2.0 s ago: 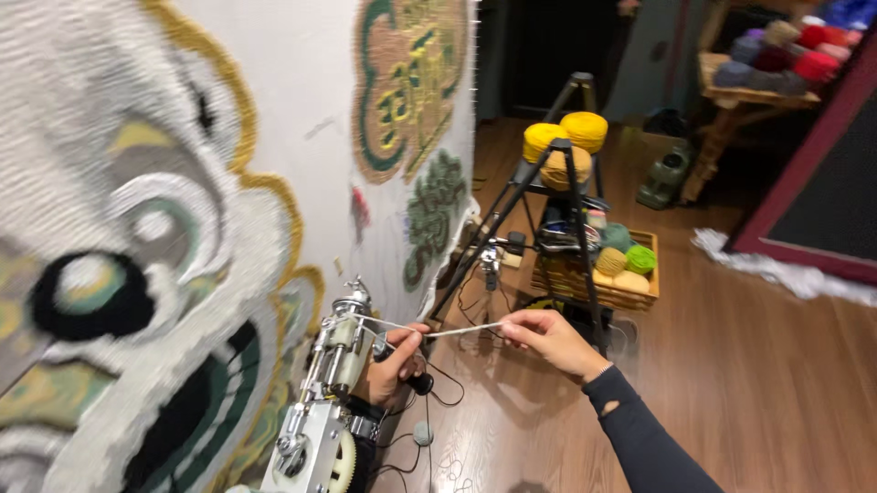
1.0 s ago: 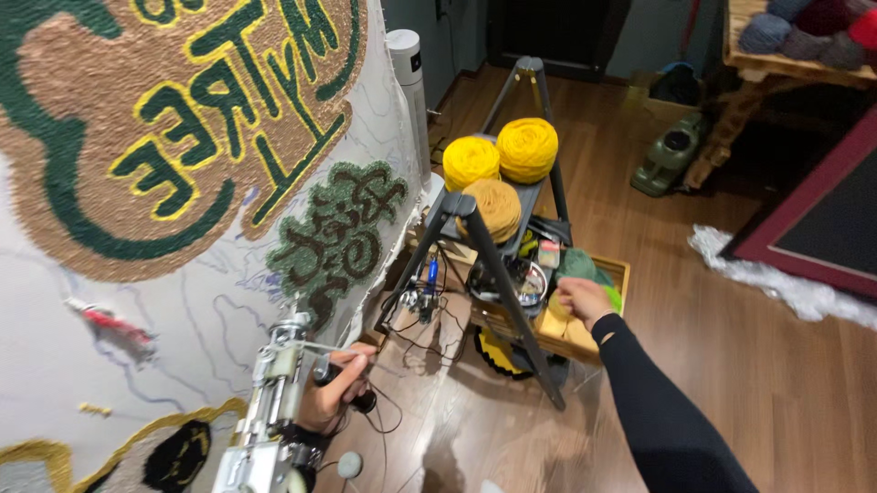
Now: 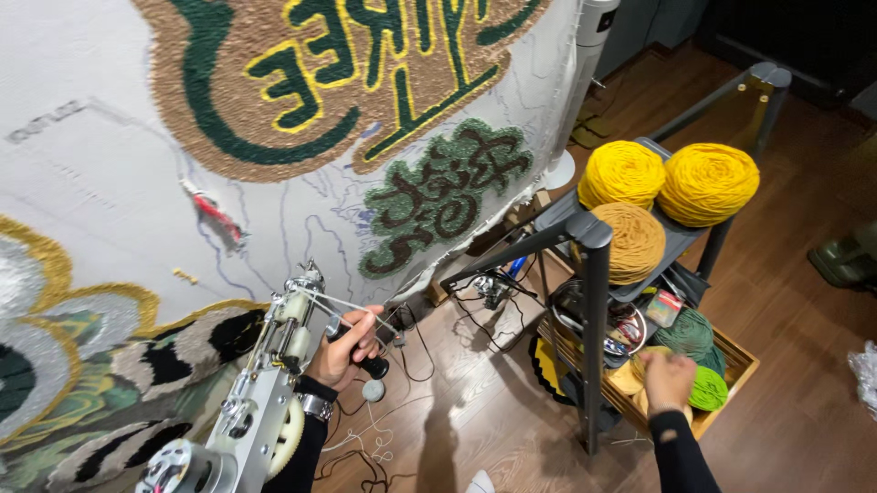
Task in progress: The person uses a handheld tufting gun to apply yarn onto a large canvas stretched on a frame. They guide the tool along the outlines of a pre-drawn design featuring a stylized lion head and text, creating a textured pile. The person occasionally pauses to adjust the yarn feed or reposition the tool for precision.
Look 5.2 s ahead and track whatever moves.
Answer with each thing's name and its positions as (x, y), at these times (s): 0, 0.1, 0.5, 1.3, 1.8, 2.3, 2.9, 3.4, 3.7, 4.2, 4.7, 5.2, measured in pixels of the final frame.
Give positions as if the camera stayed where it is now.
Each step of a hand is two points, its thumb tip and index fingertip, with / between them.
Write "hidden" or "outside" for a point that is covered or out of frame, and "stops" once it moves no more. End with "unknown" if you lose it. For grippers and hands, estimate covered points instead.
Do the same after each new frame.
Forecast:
silver tufting gun: (258, 397) (257, 392) (203, 407) outside outside outside outside outside outside outside stops
light gray yarn strand: (349, 304) (345, 302) (294, 307) (195, 366) (184, 374) (172, 380) (163, 393) (154, 391) (158, 392) (173, 388) stops
metal thread snips: hidden hidden hidden (249, 415) (219, 417) (203, 422) (196, 433) (190, 441) (195, 444) (189, 437) (198, 422) (202, 419)
left hand: (367, 319)/(382, 314) (363, 317)/(379, 311) (313, 323)/(333, 313) (220, 377)/(237, 363) (205, 385)/(222, 371) (191, 391)/(208, 377) (189, 398)/(212, 388) (180, 397)/(203, 385) (185, 398)/(204, 385) (197, 392)/(216, 378) stops
right hand: (655, 347)/(669, 347) (668, 364)/(675, 365) (466, 356)/(449, 384) (251, 390)/(246, 431) (217, 391)/(222, 430) (205, 398)/(205, 440) (196, 405)/(195, 451) (194, 414)/(193, 460) (195, 413)/(191, 458) (192, 415)/(189, 455) (206, 399)/(201, 444) (210, 400)/(212, 441)

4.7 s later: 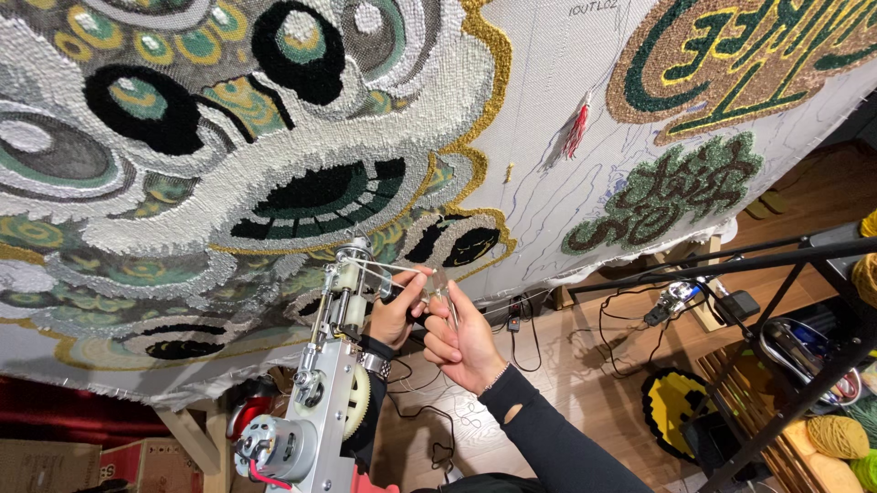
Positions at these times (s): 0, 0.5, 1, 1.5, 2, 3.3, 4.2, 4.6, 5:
silver tufting gun: (321, 373) (321, 372) (318, 375) (314, 374) (316, 374) (280, 405) (300, 398) (336, 374) (385, 347)
light gray yarn strand: (399, 268) (399, 269) (397, 271) (395, 271) (391, 272) (360, 293) (386, 296) (426, 287) (486, 278)
metal thread snips: (447, 297) (444, 297) (442, 298) (439, 303) (437, 297) (492, 245) (452, 277) (498, 273) (565, 279)
left hand: (419, 278)/(430, 275) (419, 279)/(429, 276) (418, 282)/(428, 280) (415, 281)/(425, 281) (413, 282)/(423, 281) (382, 301)/(393, 302) (405, 304)/(413, 302) (443, 298)/(450, 298) (498, 292)/(505, 294)
right hand: (455, 282)/(447, 314) (453, 285)/(449, 317) (451, 285)/(444, 317) (446, 290)/(445, 322) (449, 293)/(449, 327) (471, 269)/(494, 263) (422, 307)/(458, 302) (471, 299)/(499, 301) (535, 296)/(559, 304)

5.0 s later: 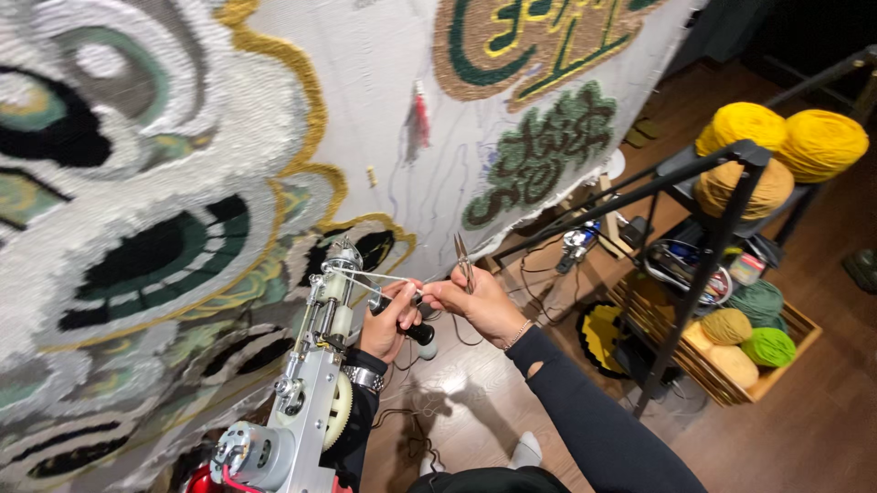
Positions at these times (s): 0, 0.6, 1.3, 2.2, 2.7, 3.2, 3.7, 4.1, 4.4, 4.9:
silver tufting gun: (306, 379) (389, 322) (439, 319) (414, 328) (385, 371) (386, 390) (392, 389) (392, 393) (389, 397) (358, 379)
light gray yarn strand: (391, 278) (481, 251) (528, 257) (492, 253) (441, 243) (437, 252) (440, 245) (442, 252) (443, 257) (419, 301)
left hand: (409, 288)/(418, 287) (502, 267)/(509, 267) (547, 273)/(552, 276) (512, 283)/(517, 278) (492, 312)/(506, 306) (488, 320)/(501, 309) (495, 321)/(506, 314) (496, 322)/(508, 314) (493, 325)/(506, 316) (459, 309)/(469, 302)
right hand: (439, 284)/(464, 284) (660, 289)/(655, 304) (670, 314)/(679, 304) (514, 266)/(512, 257) (456, 235)/(453, 230) (448, 247)/(443, 245) (448, 235)/(443, 235) (450, 242)/(441, 242) (454, 253)/(440, 250) (450, 139)/(447, 136)

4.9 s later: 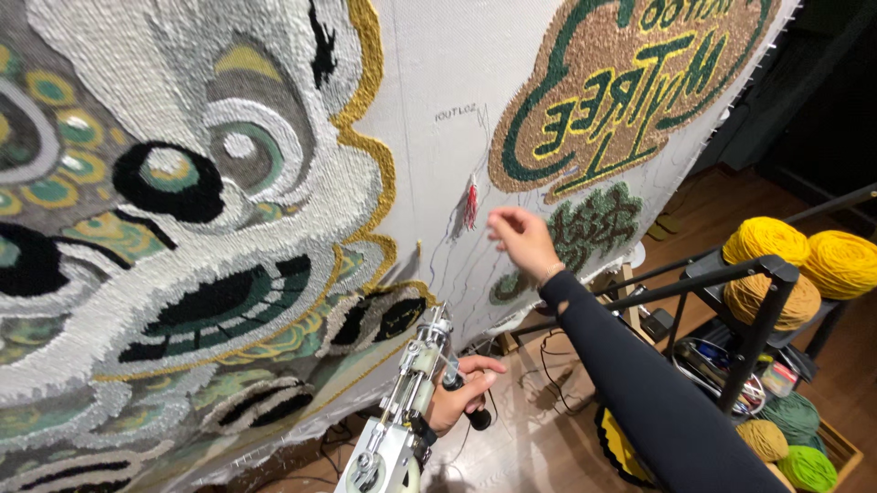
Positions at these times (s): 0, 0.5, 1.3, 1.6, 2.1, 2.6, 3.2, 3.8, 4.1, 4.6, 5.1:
silver tufting gun: (386, 441) (361, 406) (368, 405) (367, 415) (370, 434) (372, 429) stops
light gray yarn strand: (452, 367) (418, 350) (428, 338) (426, 342) (438, 350) (445, 350) (447, 354) stops
wire yarn threader with red tassel: (471, 200) (471, 200) (467, 190) (465, 177) (497, 348) (506, 347) hidden hidden hidden hidden hidden
left hand: (491, 379)/(500, 373) (458, 355)/(469, 352) (471, 345)/(482, 340) (471, 349)/(482, 344) (480, 359)/(490, 355) (488, 359)/(500, 355) (491, 364)/(503, 360) (495, 369)/(506, 366) stops
right hand: (492, 219)/(489, 216) (484, 139)/(494, 136) (485, 109)/(496, 100) (480, 97)/(485, 96) (452, 291)/(440, 289) (446, 303)/(437, 303) (445, 301)/(440, 296) (447, 300)/(440, 294) (439, 300)/(440, 301) (437, 294)/(438, 303) (434, 280)/(438, 284)

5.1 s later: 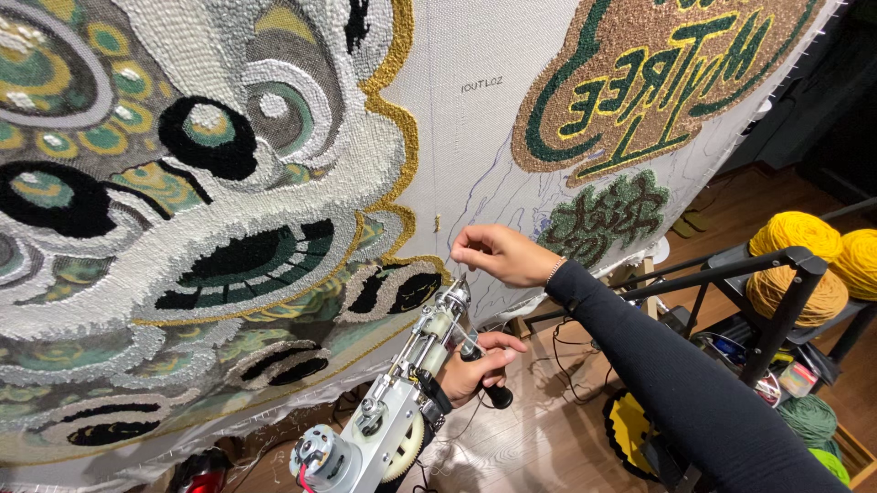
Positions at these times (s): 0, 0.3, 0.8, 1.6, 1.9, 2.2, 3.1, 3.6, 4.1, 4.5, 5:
silver tufting gun: (389, 398) (390, 396) (388, 394) (386, 395) (386, 395) (386, 398) (384, 397) (386, 396) (385, 396) (380, 396) (367, 394)
light gray yarn strand: (465, 334) (465, 334) (464, 334) (453, 273) (452, 270) (452, 273) (448, 270) stops
left hand: (510, 354)/(521, 351) (508, 354)/(519, 351) (505, 352)/(516, 348) (503, 351)/(516, 347) (504, 351)/(516, 346) (505, 351)/(517, 348) (504, 350)/(515, 348) (506, 352)/(517, 348) (505, 350)/(517, 348) (502, 348)/(513, 344) (488, 341)/(500, 339)
right hand: (455, 256)/(459, 261) (456, 239)/(459, 247) (464, 241)/(460, 241) (459, 242)/(453, 239) (457, 243)/(452, 241) (453, 242)/(447, 243) (448, 249)/(445, 246) (445, 244)/(441, 241) (443, 253)/(441, 253) (458, 276)/(442, 271) (476, 289)/(460, 270)

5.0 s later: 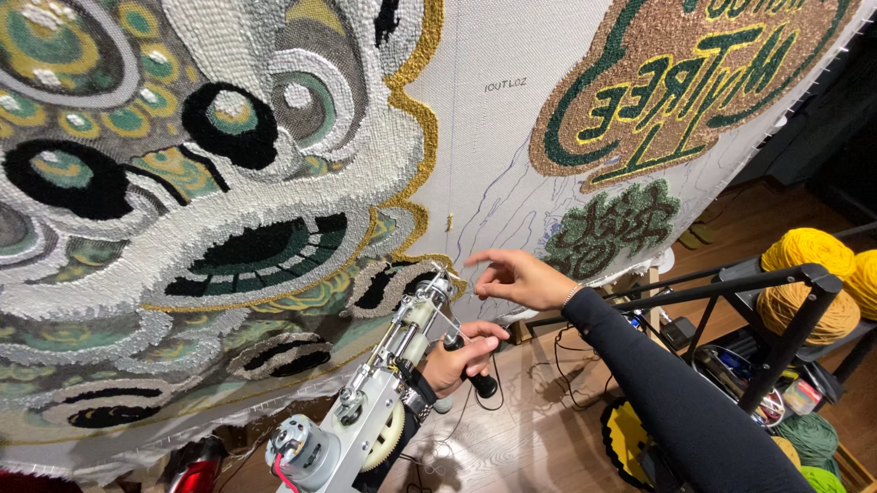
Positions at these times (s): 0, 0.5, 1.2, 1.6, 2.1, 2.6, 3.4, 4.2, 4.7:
silver tufting gun: (369, 390) (363, 393) (371, 400) (372, 404) (349, 404) (327, 375) (329, 365) (353, 351) (350, 362)
light gray yarn strand: (451, 273) (456, 281) (455, 281) (451, 281) (428, 320) (401, 296) (403, 280) (413, 266) (404, 270)
wire yarn threader with red tassel: hidden hidden hidden hidden hidden (422, 351) (445, 312) (530, 226) (502, 223)
left hand: (492, 342)/(504, 340) (486, 339)/(497, 338) (493, 343)/(498, 338) (494, 352)/(498, 348) (470, 337)/(477, 324) (441, 307)/(452, 305) (443, 291)/(447, 296) (455, 264)/(468, 251) (448, 269)/(460, 255)
right hand: (482, 289)/(466, 270) (490, 302)/(484, 296) (462, 286)/(469, 294) (460, 283)/(460, 291) (495, 270)/(494, 279) (469, 259)/(464, 261) (499, 241)/(490, 246) (544, 165)/(547, 163) (521, 171)/(524, 171)

